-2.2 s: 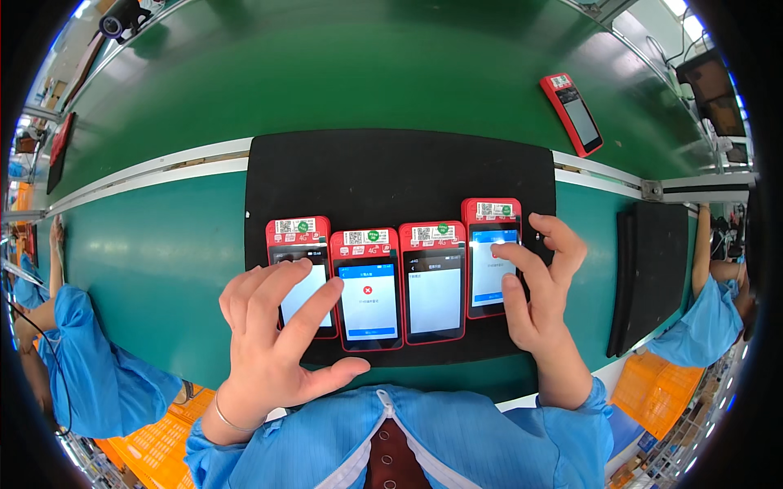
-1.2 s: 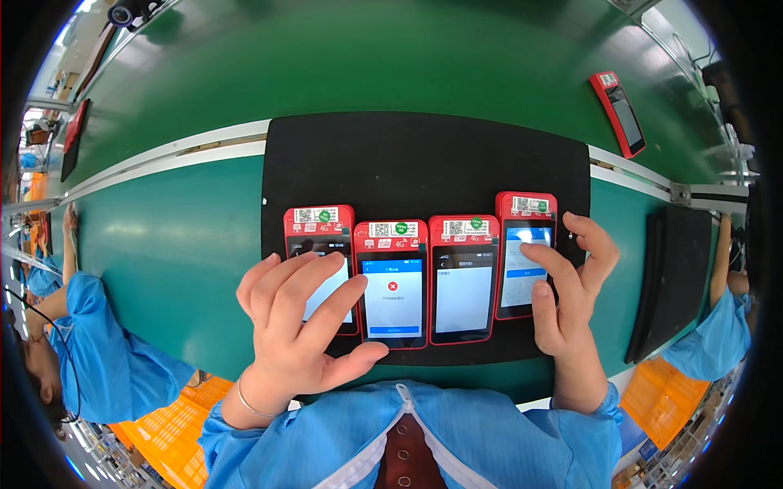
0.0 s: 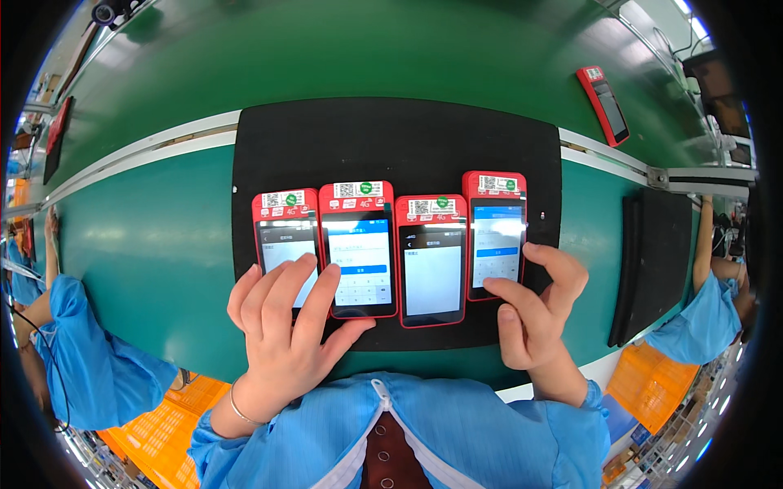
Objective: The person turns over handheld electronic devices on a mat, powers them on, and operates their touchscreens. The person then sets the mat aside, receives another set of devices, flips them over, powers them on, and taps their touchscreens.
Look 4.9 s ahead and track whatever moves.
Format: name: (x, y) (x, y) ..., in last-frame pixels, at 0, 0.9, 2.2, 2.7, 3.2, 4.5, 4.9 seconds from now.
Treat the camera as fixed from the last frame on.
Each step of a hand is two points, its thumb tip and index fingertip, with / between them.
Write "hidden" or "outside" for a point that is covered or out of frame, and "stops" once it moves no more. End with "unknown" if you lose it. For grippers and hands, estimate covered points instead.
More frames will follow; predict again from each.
left hand: (358, 328)/(328, 277) (348, 344)/(332, 319) (347, 342)/(336, 320) (354, 335)/(342, 306) (371, 324)/(356, 285) (352, 311)/(317, 258) (350, 310)/(317, 254)
right hand: (501, 310)/(494, 285) (499, 321)/(491, 291) (502, 320)/(495, 292) (511, 293)/(507, 264) (521, 288)/(515, 260) unknown

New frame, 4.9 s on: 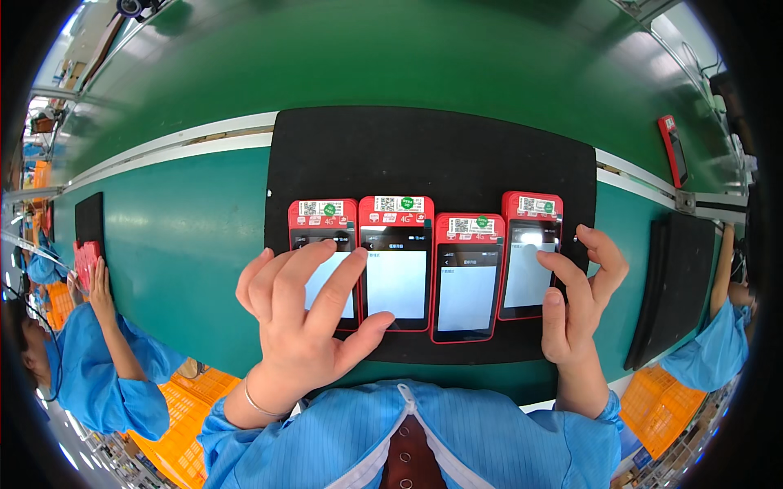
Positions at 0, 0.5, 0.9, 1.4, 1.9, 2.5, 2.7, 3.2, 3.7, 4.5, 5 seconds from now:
red handheld payment terminal: (324, 263) (324, 263) (327, 252) (374, 45) (406, 27) (415, 20) stops
red handheld payment terminal: (395, 263) (395, 263) (398, 252) (432, 54) (460, 39) (458, 32) stops
red handheld payment terminal: (467, 278) (467, 278) (467, 269) (487, 73) (508, 56) (493, 46) stops
red handheld payment terminal: (531, 254) (531, 254) (530, 251) (534, 75) (547, 58) (531, 46) stops
black foam mat: (433, 227) (433, 227) (437, 226) (470, 95) (503, 127) (561, 284) (624, 325) (648, 284) (644, 277) (676, 363) hidden
left hand: (381, 317)/(354, 263) (319, 341)/(255, 268) (321, 349)/(274, 275) (317, 130)/(295, 83) (320, 161)/(313, 105) (383, 367)/(397, 312) (390, 370)/(416, 334) (385, 340)/(408, 308) (388, 324)/(412, 295) (406, 386)/(431, 367) (432, 447)/(447, 451)
right hand: (547, 292)/(545, 261) (576, 313)/(596, 270) (563, 338)/(594, 289) (597, 175)/(603, 139) (638, 218)/(632, 177) (584, 364)/(601, 335) (641, 378)/(647, 367) (657, 331)/(658, 336) (659, 323)/(656, 318) (645, 324)/(667, 317) (432, 456)/(450, 416)

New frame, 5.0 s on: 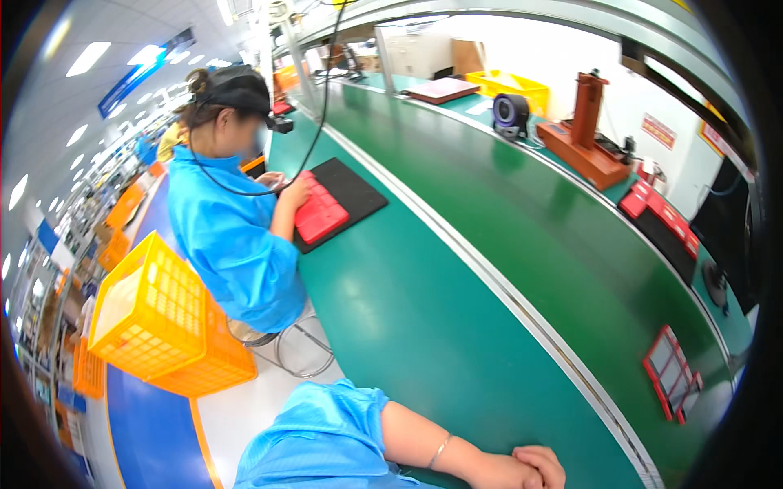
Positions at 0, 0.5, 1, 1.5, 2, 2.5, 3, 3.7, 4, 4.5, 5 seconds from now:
left hand: outside (408, 385)/(417, 375) (370, 344)/(375, 336) (367, 341)/(371, 332) (365, 337)/(367, 331) stops
right hand: (524, 482)/(520, 452) (370, 381)/(347, 348) (329, 328)/(310, 316) (327, 325)/(310, 315) (330, 324)/(312, 314) (326, 324)/(312, 314) (331, 330)/(312, 314) (328, 330)/(312, 315) (329, 330)/(312, 315) (322, 325)/(310, 315) (326, 330)/(311, 315)

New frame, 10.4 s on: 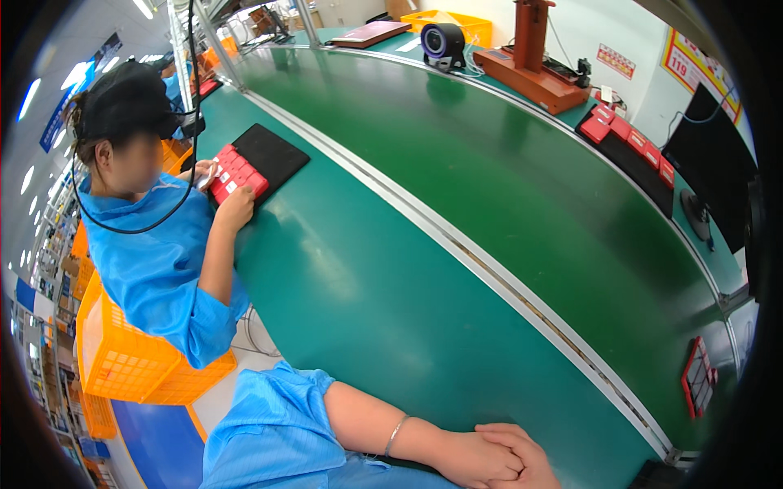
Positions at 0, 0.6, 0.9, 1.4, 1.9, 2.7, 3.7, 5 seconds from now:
left hand: (497, 486)/(509, 477) outside outside outside outside outside unknown
right hand: (487, 484)/(489, 434) outside/(499, 455) outside/(505, 463) outside/(498, 459) outside/(481, 452) unknown

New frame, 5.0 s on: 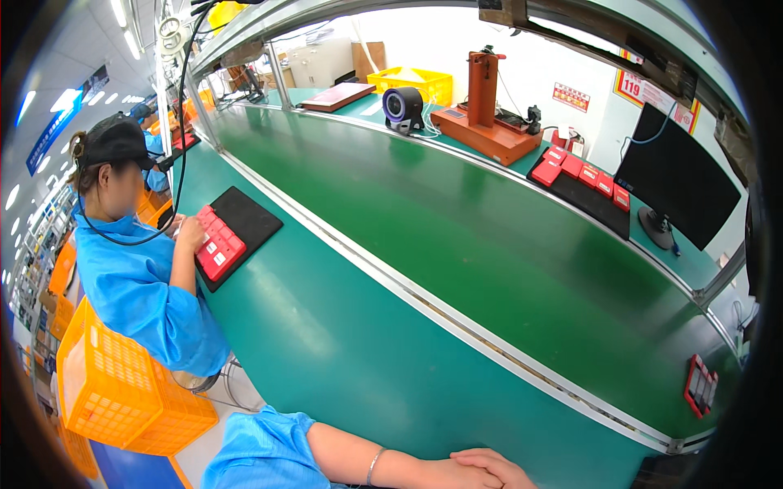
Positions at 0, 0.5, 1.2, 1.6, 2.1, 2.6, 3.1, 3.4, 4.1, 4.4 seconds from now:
left hand: outside outside outside/(590, 485) outside/(598, 482) outside/(598, 483) unknown
right hand: outside/(462, 462) outside/(483, 452) outside/(596, 462) outside/(604, 464) outside/(604, 466) unknown

